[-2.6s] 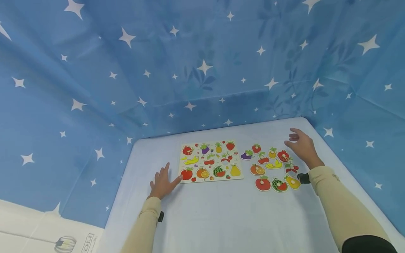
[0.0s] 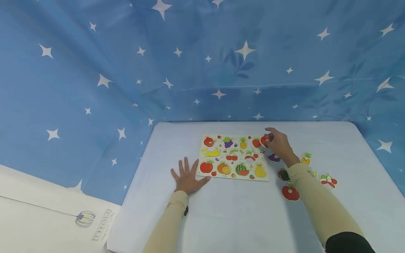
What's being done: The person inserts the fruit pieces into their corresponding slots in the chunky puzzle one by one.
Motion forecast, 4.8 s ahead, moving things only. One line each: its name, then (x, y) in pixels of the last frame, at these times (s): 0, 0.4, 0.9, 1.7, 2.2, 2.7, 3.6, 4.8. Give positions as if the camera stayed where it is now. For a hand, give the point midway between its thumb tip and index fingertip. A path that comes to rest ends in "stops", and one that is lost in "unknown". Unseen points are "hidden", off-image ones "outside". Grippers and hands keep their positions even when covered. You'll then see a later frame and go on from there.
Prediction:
red pomegranate puzzle piece: (266, 141) (239, 140) (215, 141) (206, 141) stops
right hand: (270, 135) (242, 134) (217, 136) (209, 136) (208, 137) (212, 131) (242, 134) (280, 144)

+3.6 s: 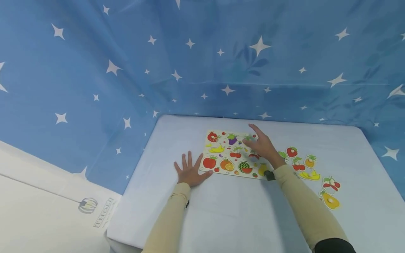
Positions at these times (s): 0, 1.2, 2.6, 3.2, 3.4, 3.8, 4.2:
purple grape puzzle piece: (282, 156) (282, 156) (278, 153) (263, 145) (258, 144) (245, 141) (234, 139)
right hand: (249, 132) (287, 144) (287, 148) (272, 140) (267, 138) (253, 134) (243, 132)

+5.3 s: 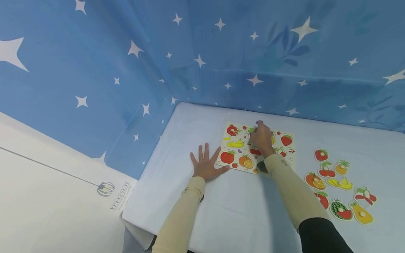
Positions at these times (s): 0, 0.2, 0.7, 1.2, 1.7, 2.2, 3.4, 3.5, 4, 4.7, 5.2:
pineapple puzzle piece: (342, 168) (342, 168) (342, 168) (342, 168) (342, 168) (342, 168) (342, 168) (342, 168) (342, 166) (341, 166) (335, 159)
right hand: (258, 127) (259, 128) (256, 128) (260, 127) (283, 132) (308, 140) (357, 160) (356, 161) (351, 160) (350, 160) (344, 153)

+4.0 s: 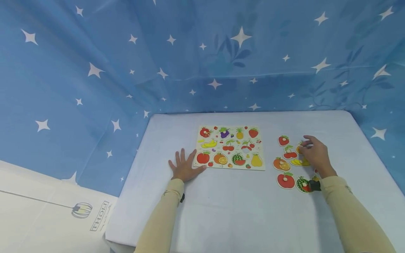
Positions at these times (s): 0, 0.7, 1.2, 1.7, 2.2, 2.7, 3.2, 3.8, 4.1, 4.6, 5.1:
pineapple puzzle piece: (301, 148) (300, 148) (294, 143) (281, 136) (260, 132) (243, 131) (237, 132) stops
right hand: (306, 142) (305, 142) (300, 137) (285, 130) (263, 125) (247, 123) (241, 125) (240, 127) (240, 127) (244, 123) (267, 122)

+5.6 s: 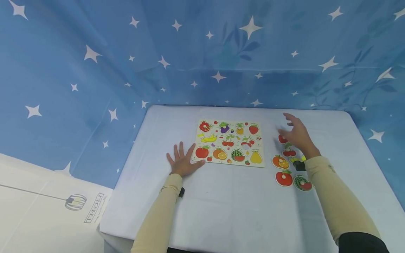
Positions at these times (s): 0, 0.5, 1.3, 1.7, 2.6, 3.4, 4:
strawberry puzzle piece: (283, 138) (283, 138) (282, 138) (279, 135) (260, 128) (252, 127) (252, 128)
right hand: (285, 122) (289, 129) (288, 132) (285, 128) (265, 121) (256, 121) (255, 122)

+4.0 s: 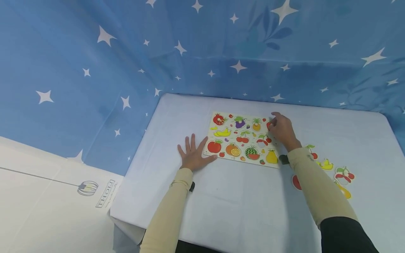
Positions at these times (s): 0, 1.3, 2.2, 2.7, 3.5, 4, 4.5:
yellow banana puzzle piece: (327, 165) (327, 165) (327, 165) (326, 166) (325, 163) (310, 155) (287, 148)
right hand: (274, 119) (334, 139) (330, 156) (329, 157) (331, 154) (316, 144) (294, 138)

